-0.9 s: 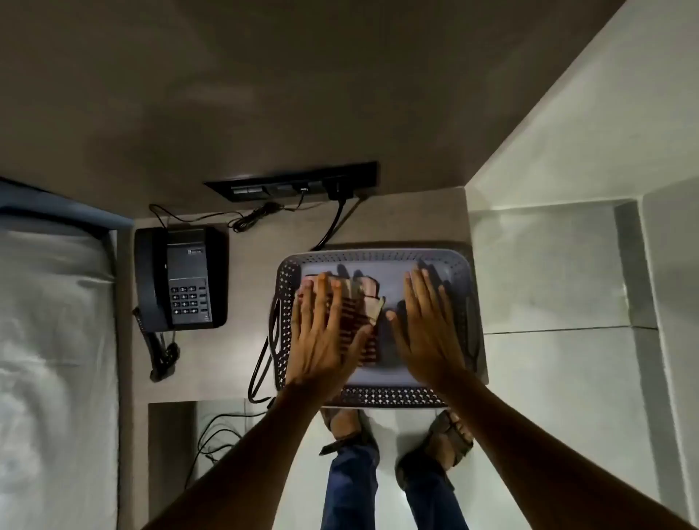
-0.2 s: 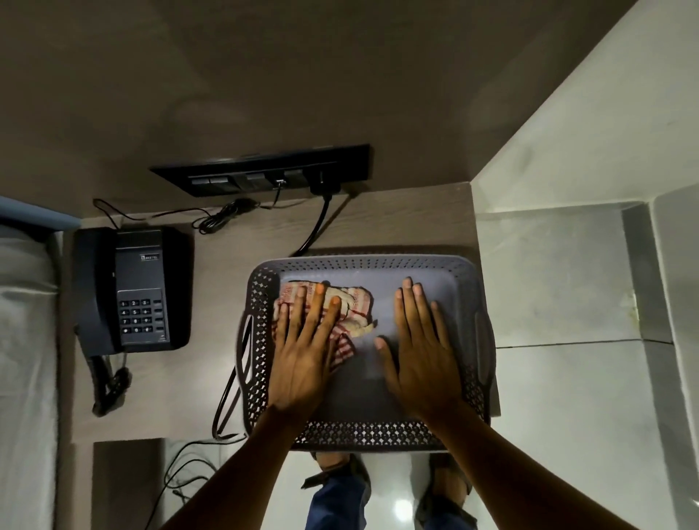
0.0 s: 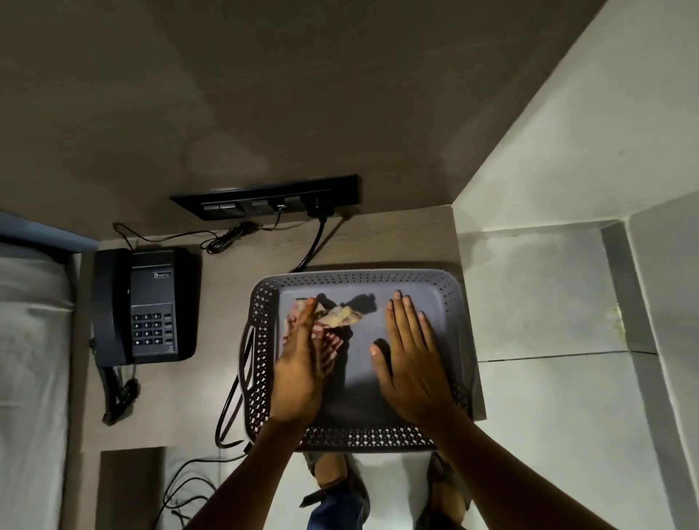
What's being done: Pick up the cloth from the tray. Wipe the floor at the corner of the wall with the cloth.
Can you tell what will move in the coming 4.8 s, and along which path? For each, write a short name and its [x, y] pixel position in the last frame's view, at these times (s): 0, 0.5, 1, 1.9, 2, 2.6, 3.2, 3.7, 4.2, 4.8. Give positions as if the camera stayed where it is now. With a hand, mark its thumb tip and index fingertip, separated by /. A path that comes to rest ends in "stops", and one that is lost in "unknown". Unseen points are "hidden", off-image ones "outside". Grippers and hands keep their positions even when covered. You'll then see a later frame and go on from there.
red and white checkered cloth: [322, 332] [510, 354] outside [613, 317] [614, 321] [603, 314] [611, 322] [614, 329] [612, 320] [608, 324]
left hand: [328, 342]/[314, 301] [504, 359]/[489, 349] outside [627, 330]/[627, 309] [621, 333]/[626, 313] [608, 328]/[615, 312] [625, 336]/[628, 321] [621, 345]/[627, 333] [616, 333]/[631, 324] [615, 339]/[627, 325]
right hand: [376, 342]/[393, 302] [615, 393]/[639, 341] outside [598, 382]/[625, 365] stops

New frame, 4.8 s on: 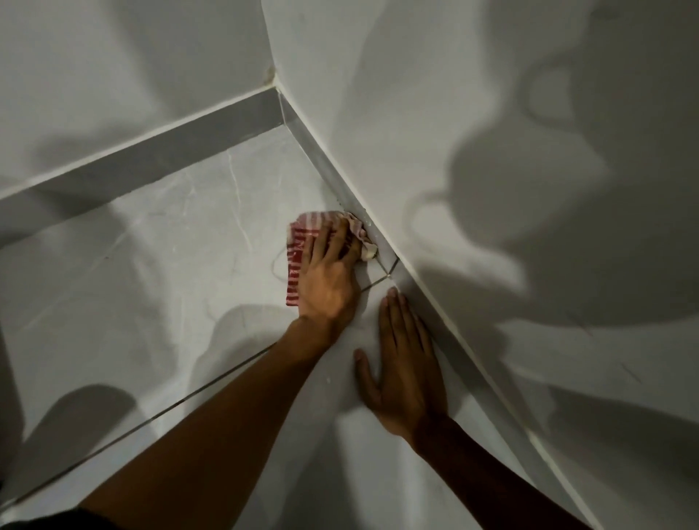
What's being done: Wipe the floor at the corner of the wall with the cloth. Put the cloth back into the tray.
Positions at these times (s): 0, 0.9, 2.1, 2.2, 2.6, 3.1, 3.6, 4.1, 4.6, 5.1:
red and white checkered cloth: [324, 249] [334, 260] [326, 250] [331, 255] [333, 260] [321, 237] [335, 280] [150, 436] hidden hidden
left hand: [347, 266]/[357, 236] [352, 288]/[366, 262] [359, 268]/[358, 237] [356, 281]/[362, 249] [362, 282]/[365, 253] [345, 254]/[352, 229] [366, 295]/[382, 282] [141, 423]/[166, 394] unknown
right hand: [362, 347]/[394, 300] [362, 348]/[396, 299] [362, 347]/[394, 300] [361, 348]/[394, 300] [363, 348]/[394, 302] [356, 348]/[394, 301] [355, 350]/[386, 302] outside/[413, 343] unknown

